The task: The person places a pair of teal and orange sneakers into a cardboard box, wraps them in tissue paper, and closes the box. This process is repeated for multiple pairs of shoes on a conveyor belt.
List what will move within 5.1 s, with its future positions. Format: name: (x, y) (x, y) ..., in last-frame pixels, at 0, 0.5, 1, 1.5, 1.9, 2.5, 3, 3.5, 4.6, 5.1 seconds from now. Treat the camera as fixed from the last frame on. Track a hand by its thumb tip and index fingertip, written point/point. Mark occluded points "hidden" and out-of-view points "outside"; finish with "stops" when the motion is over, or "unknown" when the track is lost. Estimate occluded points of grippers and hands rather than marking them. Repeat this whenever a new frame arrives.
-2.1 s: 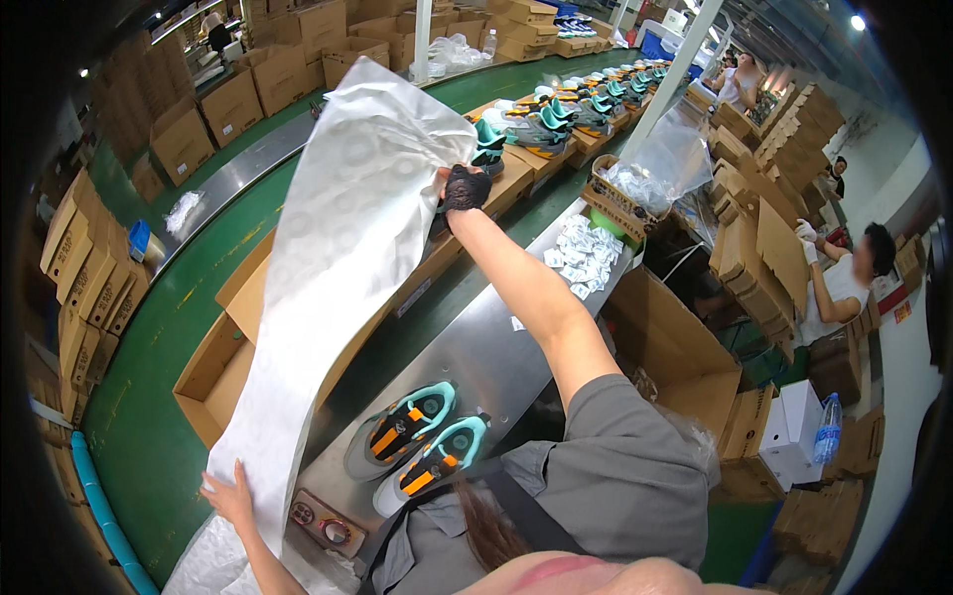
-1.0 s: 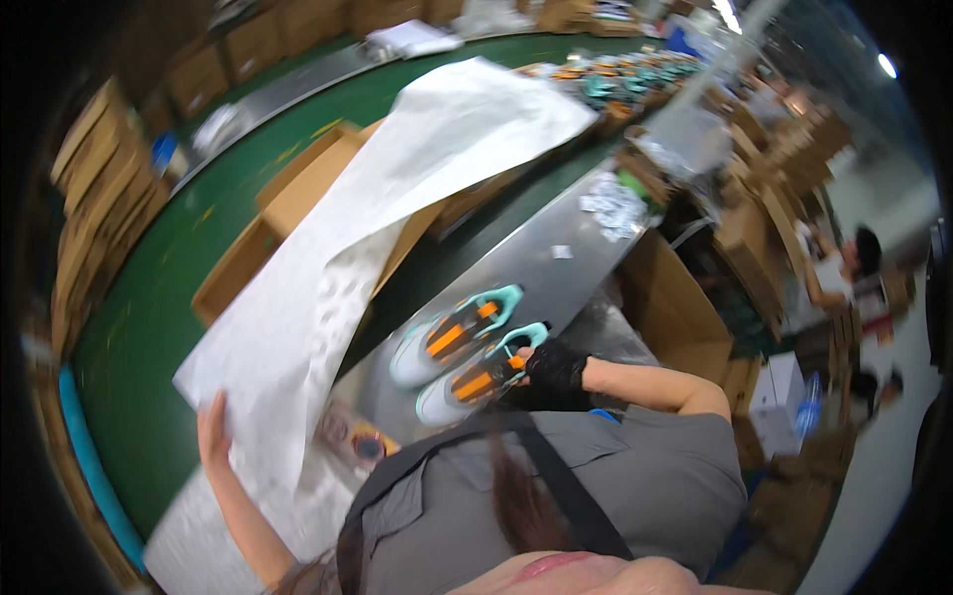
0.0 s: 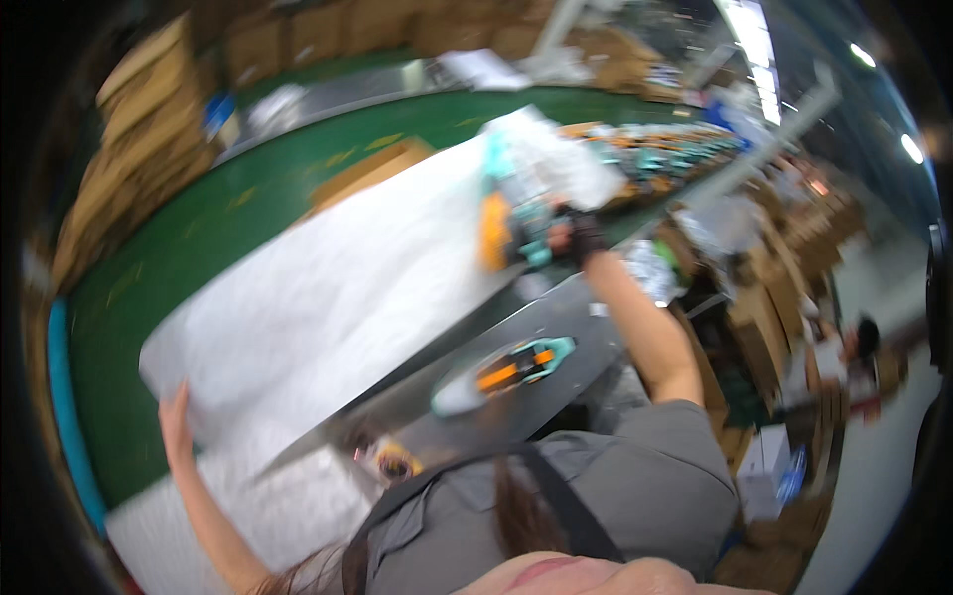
white patterned tissue paper: (365, 283) (385, 257) (347, 246) (359, 251) (362, 258) (362, 258) (362, 258) hidden hidden hidden
teal and orange sneaker: (517, 201) (332, 271) hidden hidden hidden hidden hidden hidden hidden hidden
teal and orange sneaker: (503, 373) (503, 373) (503, 373) (486, 370) (465, 373) (292, 297) (332, 288) hidden hidden hidden
brown cardboard shoebox: (372, 176) (372, 176) (372, 176) (372, 176) (372, 176) (358, 273) (345, 272) (315, 306) outside outside
left hand: (181, 388)/(186, 381) (161, 369)/(166, 363) (245, 282)/(255, 274) (339, 328)/(314, 304) (454, 425)/(433, 358) (278, 293)/(293, 294) (322, 275)/(328, 305) (255, 354)/(258, 347) outside (446, 464)/(450, 453)
right hand: (561, 198)/(557, 206) (390, 237)/(381, 228) (338, 314)/(339, 296) (528, 362)/(538, 340) (480, 392)/(489, 373) (402, 304)/(402, 309) (421, 311)/(430, 312) (399, 328)/(372, 308) (427, 362)/(403, 352) (445, 422)/(419, 407)

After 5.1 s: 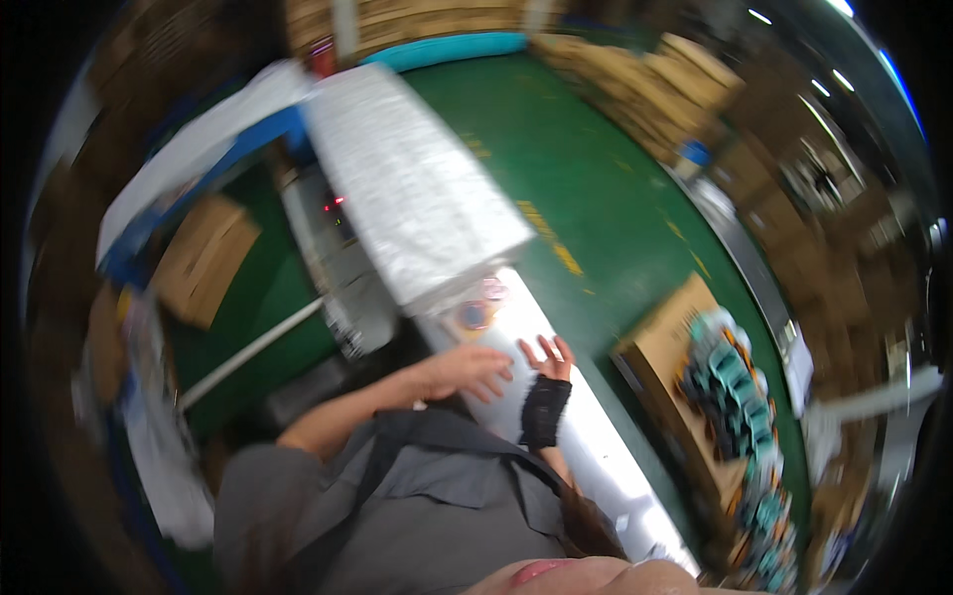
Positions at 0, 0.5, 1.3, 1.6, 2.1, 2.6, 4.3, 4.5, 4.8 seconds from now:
small white desiccant packet: hidden (561, 407) (413, 367) (429, 389) (419, 395) (359, 401) hidden hidden hidden
brown cardboard shoebox: hidden (733, 544) (725, 506) (733, 501) (709, 446) (652, 289) (663, 372) (681, 395) (681, 395)
left hand: (500, 361)/(507, 370) (563, 396)/(565, 403) (408, 361)/(412, 366) (427, 382)/(425, 389) (415, 388)/(418, 396) (350, 395)/(355, 399) (353, 380)/(358, 386) (360, 362)/(364, 369) (438, 337)/(438, 344)
right hand: (541, 363)/(553, 339) (592, 420)/(607, 407) (727, 497)/(718, 497) (725, 455)/(717, 457) (721, 424)/(711, 427) (674, 320)/(663, 319) (700, 441)/(698, 446) (735, 452)/(748, 455) (707, 405)/(715, 405)

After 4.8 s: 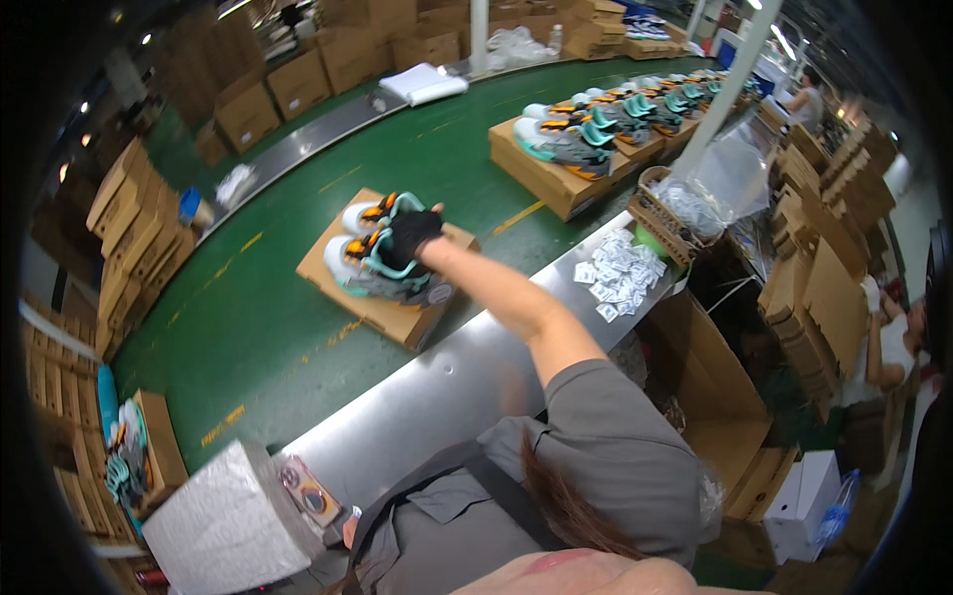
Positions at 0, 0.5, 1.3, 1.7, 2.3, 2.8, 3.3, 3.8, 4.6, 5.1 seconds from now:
small white desiccant packet: hidden (303, 415) (335, 340) (356, 368) (356, 368) (356, 368) hidden hidden hidden hidden
brown cardboard shoebox: (384, 283) (384, 283) (348, 277) (379, 284) stops
teal and orange sneaker: (375, 268) (404, 456) (396, 456) (396, 456) (396, 456) (396, 456) (396, 456) (396, 456) (324, 296) (333, 386)
teal and orange sneaker: (387, 220) (368, 415) stops
white patterned tissue paper: hidden hidden hidden hidden hidden (213, 423) (349, 250) (406, 292) (337, 282) (334, 296)
left hand: (344, 521)/(352, 519) (301, 426)/(305, 425) (327, 349)/(323, 344) (327, 391)/(309, 375) (187, 509)/(184, 511) (169, 428)/(172, 418) (317, 347)/(294, 329) (268, 399)/(280, 403) (221, 361)/(223, 361) (318, 339)/(318, 337)
right hand: (388, 259)/(394, 242) (412, 415)/(409, 408) (412, 318)/(406, 278) (514, 316)/(536, 300) (518, 349)/(524, 350) (378, 385)/(365, 346) (447, 189)/(450, 197) (515, 293)/(526, 280) (330, 295)/(334, 285) (376, 353)/(377, 348)

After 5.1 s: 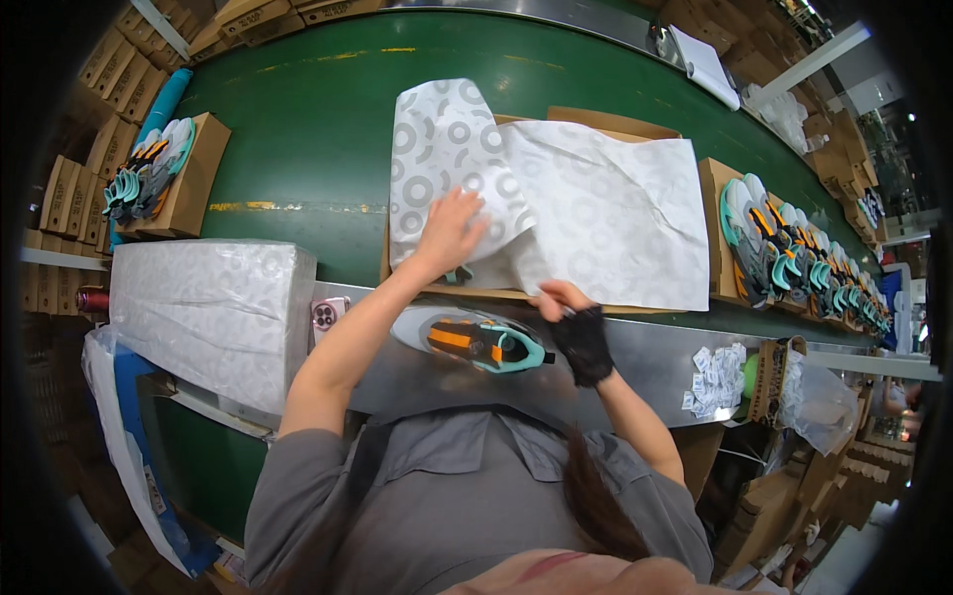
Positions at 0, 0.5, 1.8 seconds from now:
brown cardboard shoebox: (529, 216) (529, 216) (474, 198)
left hand: (486, 220)/(483, 214) (479, 370)/(472, 299) (378, 212)/(393, 216)
right hand: (544, 299)/(543, 290) (535, 344)/(530, 348) (507, 283)/(501, 249)

